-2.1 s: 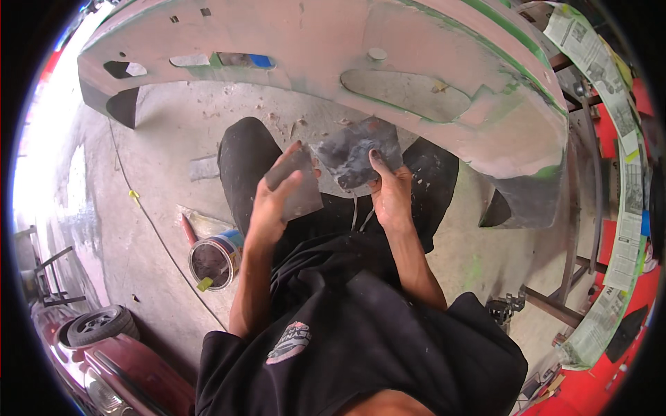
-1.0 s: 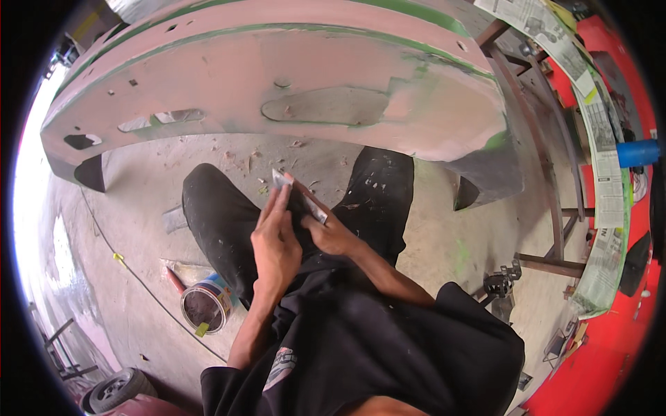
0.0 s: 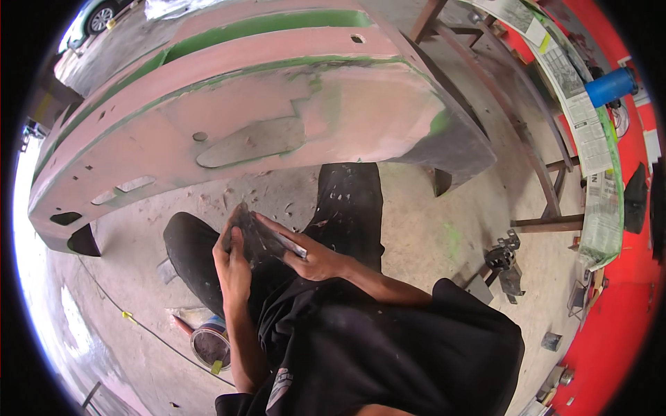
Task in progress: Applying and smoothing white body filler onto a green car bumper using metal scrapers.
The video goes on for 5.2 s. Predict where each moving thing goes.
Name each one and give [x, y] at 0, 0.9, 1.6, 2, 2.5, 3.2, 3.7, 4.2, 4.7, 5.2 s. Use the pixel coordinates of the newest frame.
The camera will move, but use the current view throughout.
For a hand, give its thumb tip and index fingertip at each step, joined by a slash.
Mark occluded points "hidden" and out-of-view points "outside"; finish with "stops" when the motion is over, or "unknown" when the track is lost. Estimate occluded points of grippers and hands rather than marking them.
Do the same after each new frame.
light gray metal scraper: [240, 227] [243, 242] [292, 253] [264, 221] hidden hidden hidden hidden [271, 216] [205, 243]
dark filler-stained metal scraper: [268, 234] [261, 216] [276, 209] [280, 228] [284, 226] [279, 232] [275, 219] [275, 221] [265, 230] [274, 242]
left hand: [239, 228]/[242, 211] [242, 254]/[238, 233] [291, 263]/[294, 232] [269, 235]/[265, 204] [269, 230]/[262, 200] [266, 224]/[251, 197] [301, 241]/[285, 207] [309, 247]/[288, 206] [304, 227]/[275, 201] [186, 233]/[197, 228]

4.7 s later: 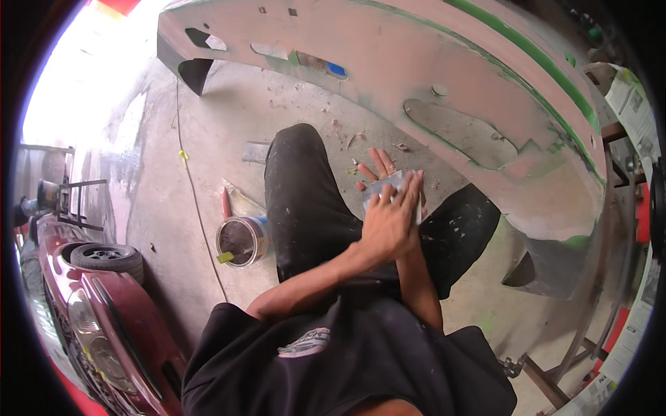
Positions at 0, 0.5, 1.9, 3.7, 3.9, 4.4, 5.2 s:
light gray metal scraper: [401, 190] [328, 163] [278, 106] [327, 204] [325, 205] [328, 180] [380, 228]
dark filler-stained metal scraper: [383, 196] [387, 213] [384, 212] [376, 221] [377, 226] [376, 228] [395, 205]
left hand: [417, 222]/[415, 182] [321, 141]/[331, 145] [271, 76]/[276, 80] [329, 177]/[339, 173] [331, 172]/[339, 170] [317, 154]/[330, 157] [385, 233]/[398, 216]
right hand: [412, 176]/[384, 155] [393, 182]/[365, 157] [390, 186]/[368, 159] [361, 172]/[357, 175] [365, 179]/[367, 194] [379, 165]/[368, 185] [419, 159]/[370, 156]

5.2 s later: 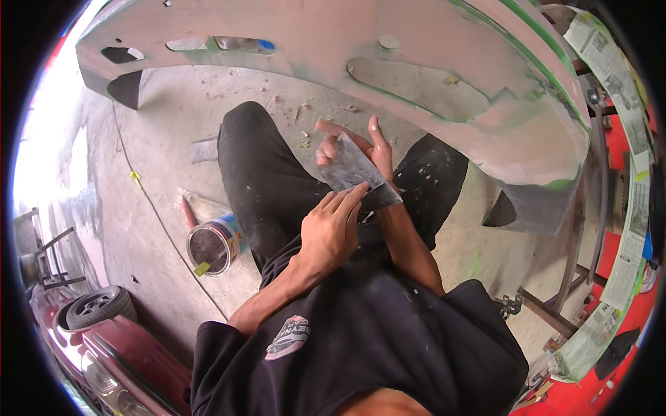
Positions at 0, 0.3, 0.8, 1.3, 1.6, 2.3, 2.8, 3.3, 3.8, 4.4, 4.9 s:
light gray metal scraper: [349, 203] [352, 200] [358, 196] [363, 192] [347, 181] [303, 150] [292, 147] [282, 144] [341, 197] hidden hidden
dark filler-stained metal scraper: [359, 175] [354, 176] [369, 203] [342, 178] [343, 175] [344, 168] [340, 147] [344, 162] [345, 154] [358, 173] [361, 170]
left hand: [355, 207]/[365, 186] [352, 209]/[359, 170] [351, 183]/[344, 139] [388, 223]/[365, 165] [337, 175]/[334, 148] [322, 185]/[327, 145] [347, 195]/[362, 157] [286, 153]/[282, 118] [338, 198]/[346, 170] [347, 183]/[354, 158] [358, 180]/[367, 153]
right hand: [376, 120]/[321, 128] [372, 128]/[336, 125] [372, 139]/[346, 123] [367, 152]/[355, 137] [350, 153]/[342, 148] [360, 144]/[336, 123] [391, 139]/[346, 117] [374, 144]/[373, 139] [370, 124]/[331, 117] [385, 131]/[326, 119] [390, 131]/[333, 116]

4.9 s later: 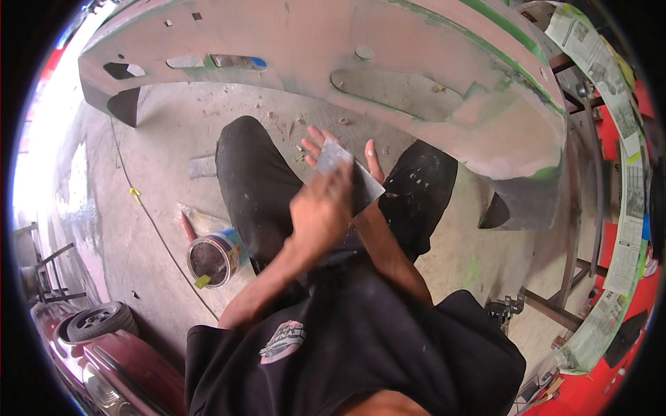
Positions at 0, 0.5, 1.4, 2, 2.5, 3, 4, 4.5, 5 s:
light gray metal scraper: hidden [266, 167] [311, 185] [305, 175] [301, 166] hidden hidden [274, 174] [349, 207]
dark filler-stained metal scraper: [352, 177] [344, 189] [334, 158] [345, 164] [338, 165] [344, 169] [333, 171] [350, 187] [344, 163]
left hand: [348, 185]/[355, 159] [253, 154]/[258, 137] [316, 186]/[316, 169] [319, 181]/[318, 154] [299, 162]/[300, 134] [321, 184]/[328, 155] [336, 194]/[340, 160] [270, 167]/[276, 144] [355, 221]/[374, 195]
right hand: [377, 138]/[323, 128] [349, 153]/[321, 155] [357, 148]/[341, 137] [375, 165]/[344, 151] [356, 175]/[341, 160] [363, 149]/[339, 132] [369, 164]/[331, 146] [365, 150]/[359, 148] [399, 138]/[344, 123]

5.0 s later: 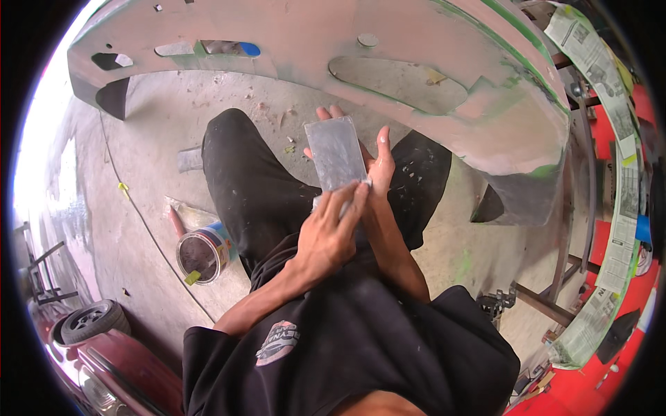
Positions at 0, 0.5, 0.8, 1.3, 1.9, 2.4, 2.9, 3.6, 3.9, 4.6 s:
light gray metal scraper: [341, 200] [313, 173] [297, 157] [271, 133] [219, 145] [216, 170] [243, 203] [208, 177] [167, 166] [223, 169]
dark filler-stained metal scraper: [336, 155] [331, 167] [329, 158] [314, 196] [371, 170] [375, 180] [382, 212] [388, 181] [358, 170] [340, 156]
left hand: [348, 215]/[367, 188] [320, 173]/[321, 138] [333, 183]/[340, 148] [279, 134]/[273, 117] [215, 132]/[210, 146] [218, 154]/[208, 164] [263, 212]/[214, 174] [225, 168]/[184, 167] [175, 171]/[161, 167] [250, 175]/[212, 146]
right hand: [394, 129]/[337, 114] [361, 146]/[319, 130] [368, 148]/[322, 130] [336, 180]/[322, 164] [389, 144]/[370, 144] [381, 145]/[384, 168] [386, 217]/[400, 196] [400, 175]/[405, 164] [369, 160]/[365, 158] [357, 144]/[363, 135]

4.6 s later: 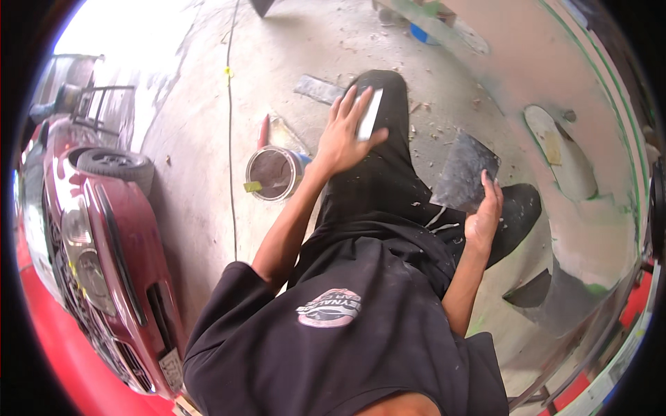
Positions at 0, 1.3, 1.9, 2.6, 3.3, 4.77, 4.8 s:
light gray metal scraper: [366, 114] [303, 150] hidden hidden [370, 121] [377, 84] [379, 84]
dark filler-stained metal scraper: [465, 174] [483, 154] [450, 175] [437, 161] [443, 162] [397, 114] [398, 114]
left hand: [387, 136]/[369, 89] [327, 164]/[303, 153] [354, 140]/[359, 138] [324, 157]/[348, 158] [372, 114]/[388, 115] [329, 101]/[339, 119] [337, 108]/[349, 132]
right hand: [488, 175]/[489, 170] [501, 154]/[492, 148] [478, 147]/[467, 148] [439, 142]/[442, 153] [448, 147]/[449, 136] [386, 76]/[375, 82] [390, 76]/[379, 82]

